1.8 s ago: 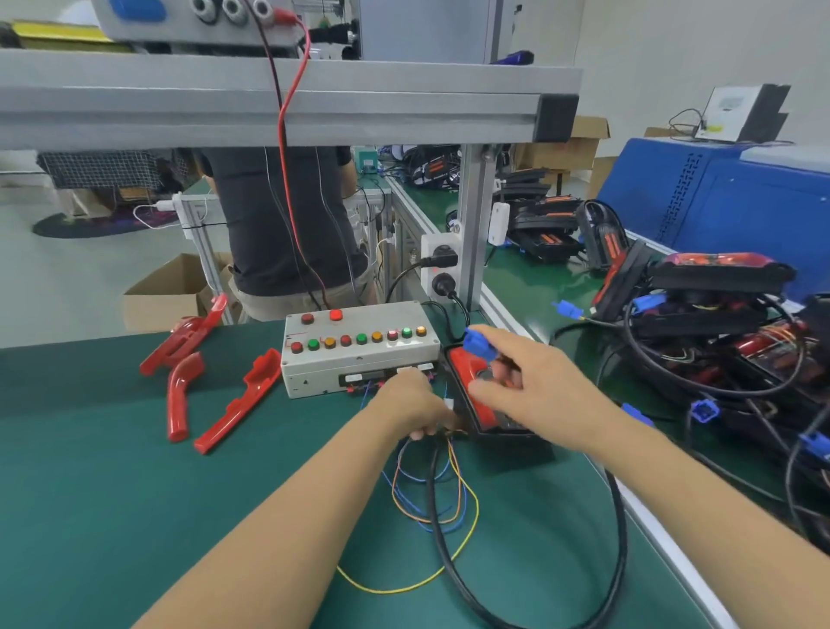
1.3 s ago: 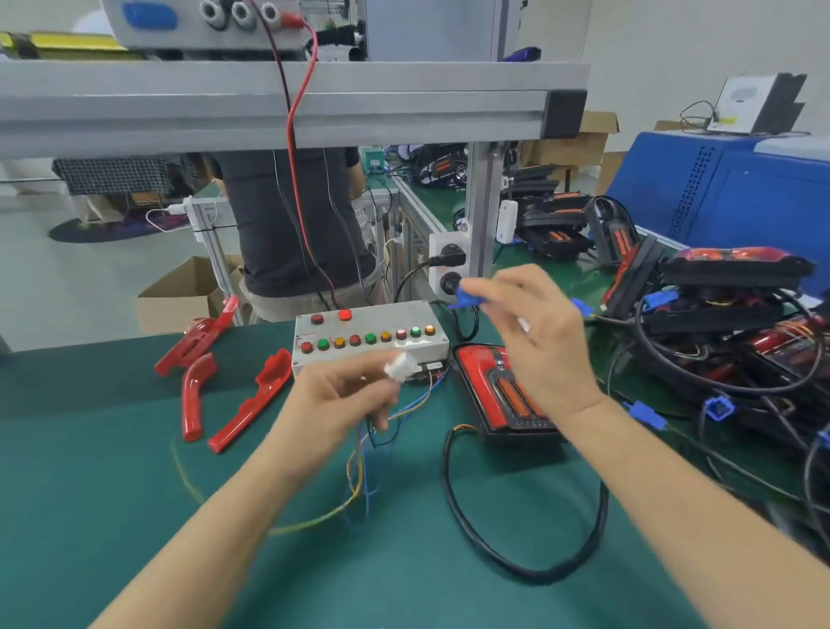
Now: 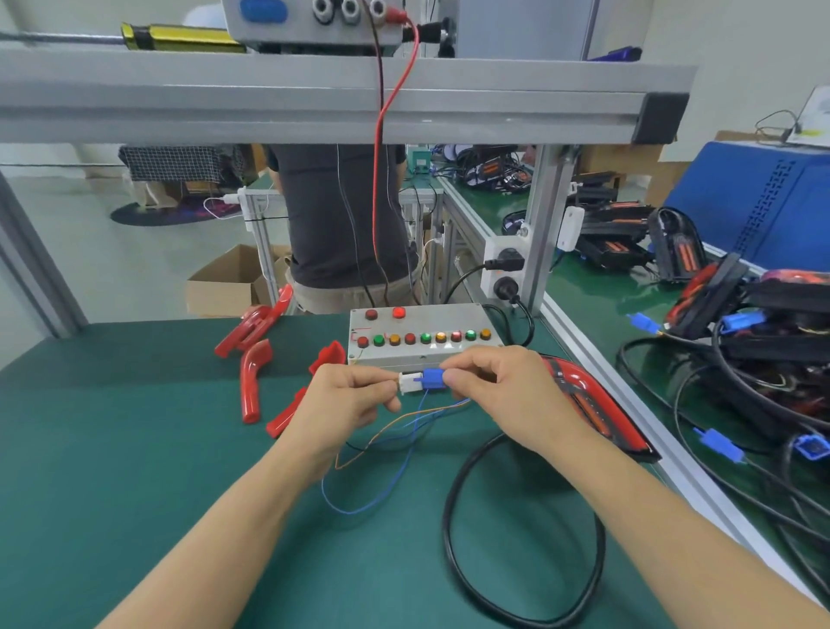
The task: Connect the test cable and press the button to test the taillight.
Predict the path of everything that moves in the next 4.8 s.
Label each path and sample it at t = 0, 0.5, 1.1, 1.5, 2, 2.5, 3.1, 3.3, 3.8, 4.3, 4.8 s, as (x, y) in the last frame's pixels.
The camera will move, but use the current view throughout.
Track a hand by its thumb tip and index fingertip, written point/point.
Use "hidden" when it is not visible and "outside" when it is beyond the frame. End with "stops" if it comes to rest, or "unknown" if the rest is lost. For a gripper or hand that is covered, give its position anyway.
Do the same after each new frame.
red and black taillight with cable: (594, 407) (594, 407) (594, 407) (594, 407) (578, 408) (579, 406) (563, 423) (566, 425) (579, 421) stops
left hand: (391, 386)/(407, 383) (405, 392)/(420, 396) (389, 380)/(398, 351) (372, 408)/(377, 368) (455, 513)/(432, 463) (396, 465)/(396, 456) (349, 370)/(359, 318) (359, 369)/(359, 324) (361, 354)/(365, 337) (483, 365)/(471, 316) (503, 371)/(463, 323)
right hand: (445, 373)/(435, 377) (443, 382)/(434, 388) (482, 463)/(466, 409) (521, 515)/(503, 485) (589, 404)/(611, 426) (597, 404)/(573, 399) (631, 408)/(561, 412) (633, 412)/(558, 412) (640, 415)/(568, 406) stops

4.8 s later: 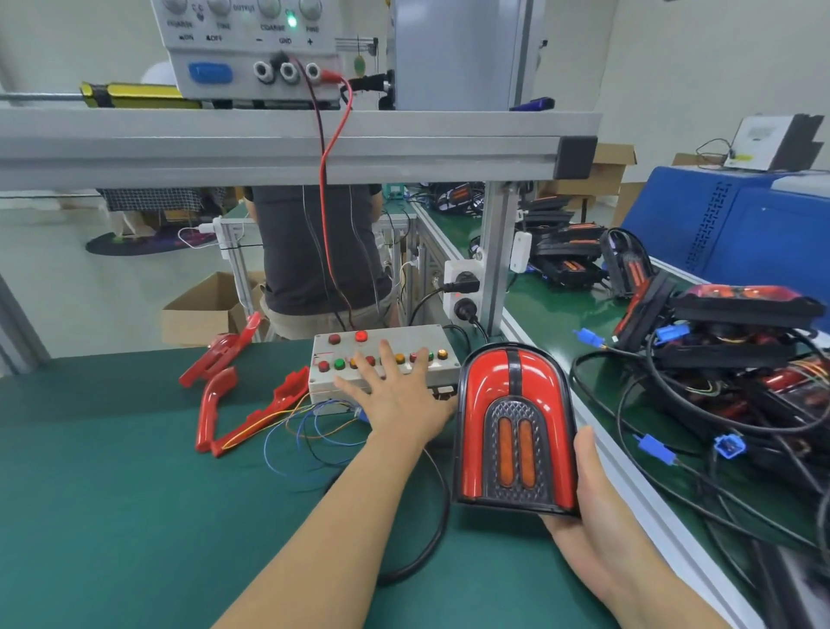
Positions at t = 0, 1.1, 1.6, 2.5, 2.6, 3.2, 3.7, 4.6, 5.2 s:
red and black taillight with cable: (515, 432) (525, 438) (526, 436) (526, 457) (522, 458) (519, 462) (519, 462) (519, 462) (525, 450)
test wires with white connector: (311, 428) (311, 428) (311, 428) (311, 428) (311, 428) (356, 433) (346, 438) (365, 428) (385, 455)
left hand: (458, 389)/(421, 344) (437, 392)/(429, 347) (436, 378)/(431, 348) (340, 342)/(349, 326) (316, 368)/(330, 359) (351, 423)/(362, 409) (364, 401)/(365, 388) (321, 437)/(329, 393) (494, 464)/(468, 416)
right hand: (578, 428)/(519, 424) (580, 427)/(519, 421) (586, 425)/(533, 416) (561, 436)/(532, 446) (561, 436)/(539, 448) (411, 419)/(416, 382) (363, 392)/(371, 376) (515, 328)/(521, 337) (547, 438)/(568, 473)

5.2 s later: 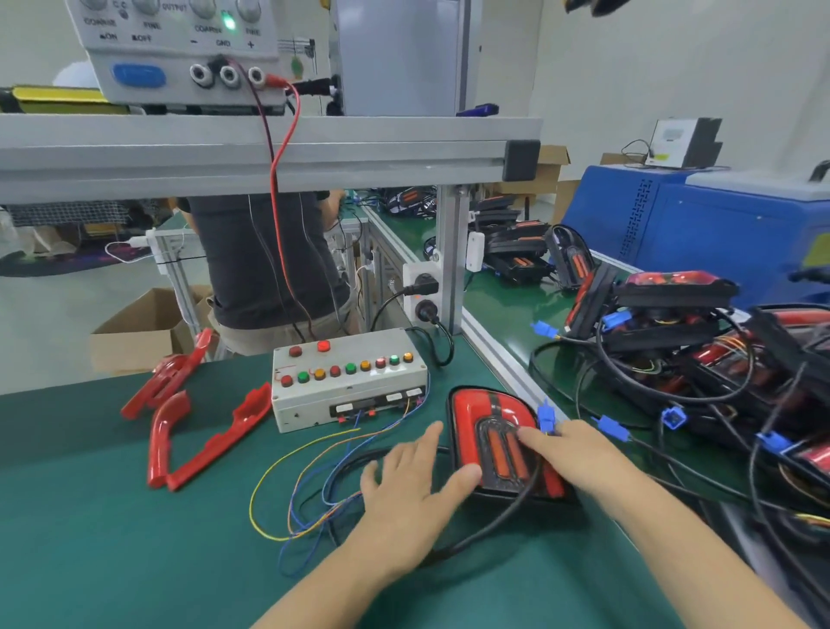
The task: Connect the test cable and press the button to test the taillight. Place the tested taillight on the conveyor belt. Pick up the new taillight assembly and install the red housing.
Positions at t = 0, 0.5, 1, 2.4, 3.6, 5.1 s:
red and black taillight with cable: (503, 445) (529, 419) hidden hidden hidden hidden
left hand: (469, 461)/(439, 416) (396, 426)/(392, 403) unknown
right hand: (515, 429)/(537, 460) (526, 412)/(516, 419) unknown

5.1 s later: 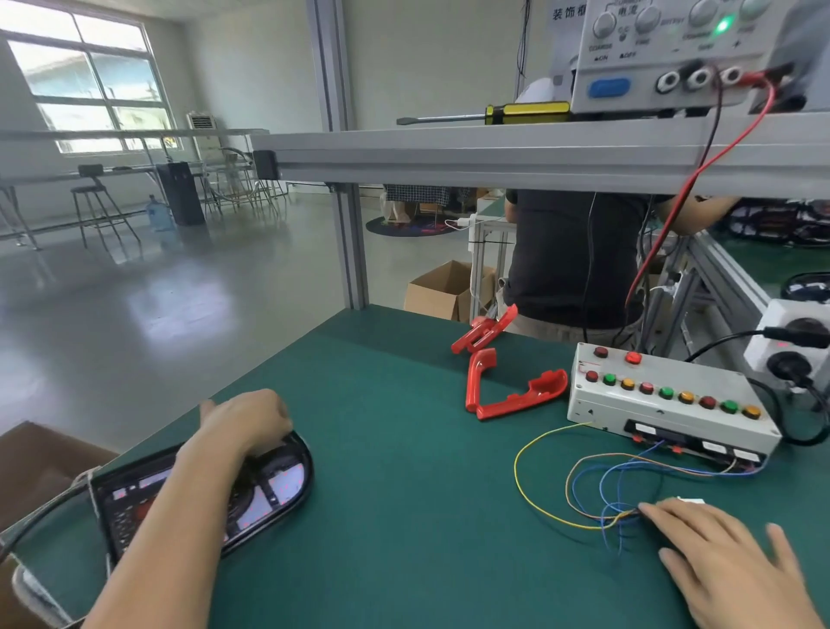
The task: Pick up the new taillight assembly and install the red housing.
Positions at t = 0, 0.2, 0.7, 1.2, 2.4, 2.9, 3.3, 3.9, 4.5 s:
black taillight assembly with cable: (214, 499) (299, 485) (570, 441) (775, 474) outside outside (787, 553) (749, 550) (755, 552)
curved red housing piece: (476, 377) (476, 377) (476, 377) (476, 377) (476, 377) (476, 377) (476, 377) (484, 354) (453, 375)
left hand: (270, 420)/(269, 436) (355, 413)/(354, 426) (567, 340)/(578, 351) (682, 373)/(674, 353) (640, 394)/(684, 436) (437, 457)/(463, 472) (479, 514)/(500, 519) (490, 373)/(498, 366) (446, 400)/(439, 399)
right hand: (641, 530)/(616, 475) (641, 528)/(619, 473) (645, 483)/(613, 454) outside/(750, 454) outside outside outside/(781, 534) (791, 514)/(746, 551) (816, 518)/(820, 501)

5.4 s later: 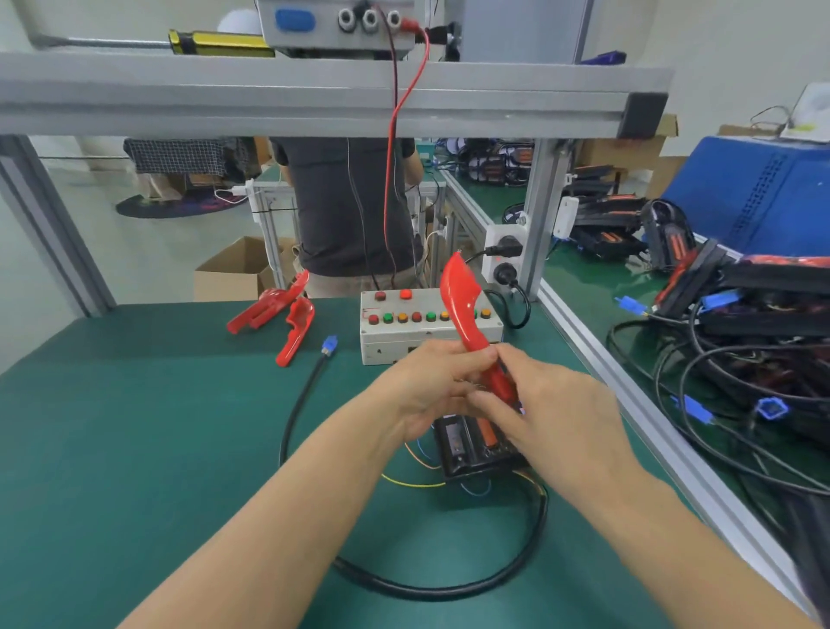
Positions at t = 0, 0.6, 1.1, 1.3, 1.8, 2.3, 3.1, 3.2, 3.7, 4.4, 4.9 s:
black taillight assembly with cable: (477, 444) (486, 417) (482, 423) (477, 426) (481, 411) (486, 405) (476, 396) (475, 399) (464, 396) (488, 413) (508, 418)
curved red housing piece: (472, 324) (526, 346) (520, 352) (503, 354) (444, 414) (449, 406) (434, 400) (433, 402) (439, 398) stops
curved red housing piece: (253, 313) (253, 313) (253, 313) (253, 313) (253, 313) (253, 313) (253, 313) (253, 313) (253, 313) (253, 313) (266, 297)
left hand: (498, 351)/(511, 364) (438, 380)/(438, 387) (424, 386)/(433, 374) (436, 348)/(462, 354) (418, 335)/(442, 346) (461, 375)/(448, 333) (436, 355)/(434, 338) (435, 358)/(433, 338) (422, 357)/(423, 344) (324, 291)/(328, 293) (266, 310)/(267, 293)
right hand: (466, 389)/(486, 363) (533, 388)/(532, 411) (528, 408)/(518, 395) (518, 416)/(502, 389) (473, 508)/(481, 447) (458, 500)/(476, 438) (470, 479)/(468, 429) (467, 483)/(465, 433) (488, 423)/(476, 410) (517, 406)/(500, 406) (533, 424)/(527, 420)

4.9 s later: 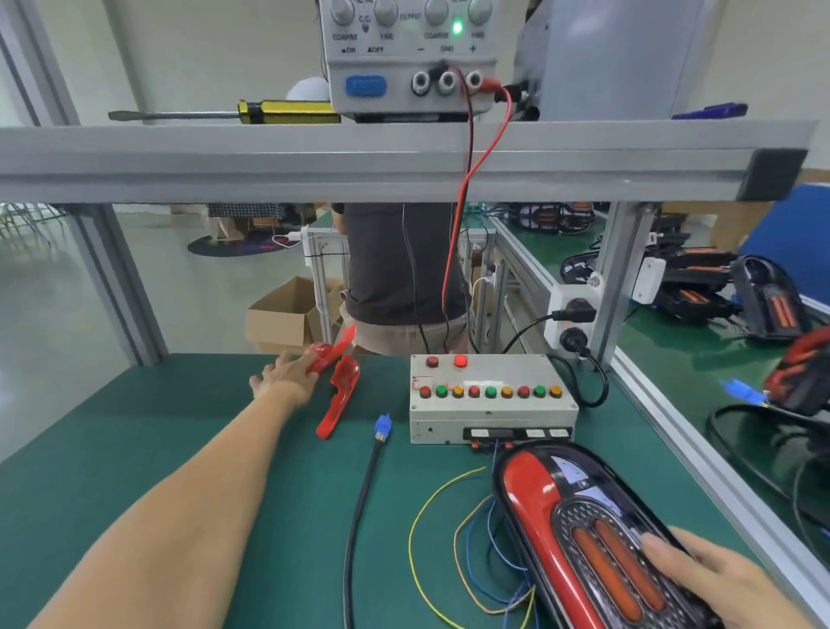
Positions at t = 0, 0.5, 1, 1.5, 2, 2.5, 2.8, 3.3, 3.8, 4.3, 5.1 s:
black taillight assembly with cable: (597, 545) (590, 550) (580, 545) (577, 611) (577, 611) (618, 568) (624, 598) (619, 614) outside (645, 549) hidden
curved red housing piece: (311, 355) (294, 392) (269, 411) (536, 448) (629, 481) (619, 496) (609, 501) (599, 509) (592, 517) (636, 482) outside
left hand: (310, 368)/(313, 349) (293, 420)/(299, 397) (274, 417)/(283, 414) (579, 493)/(589, 477) (490, 466)/(484, 479) (515, 491)/(524, 497) (565, 450)/(551, 472) (571, 481)/(544, 474) (564, 498)/(557, 490) (567, 469)/(583, 462) (354, 511)/(341, 511)
right hand: (634, 561)/(626, 555) (622, 545)/(599, 542) (619, 532)/(614, 510) (554, 564)/(566, 482) (695, 535)/(700, 563) (658, 541)/(699, 578) (664, 571)/(636, 534) (658, 608)/(626, 579) outside/(619, 605) outside/(632, 553) unknown

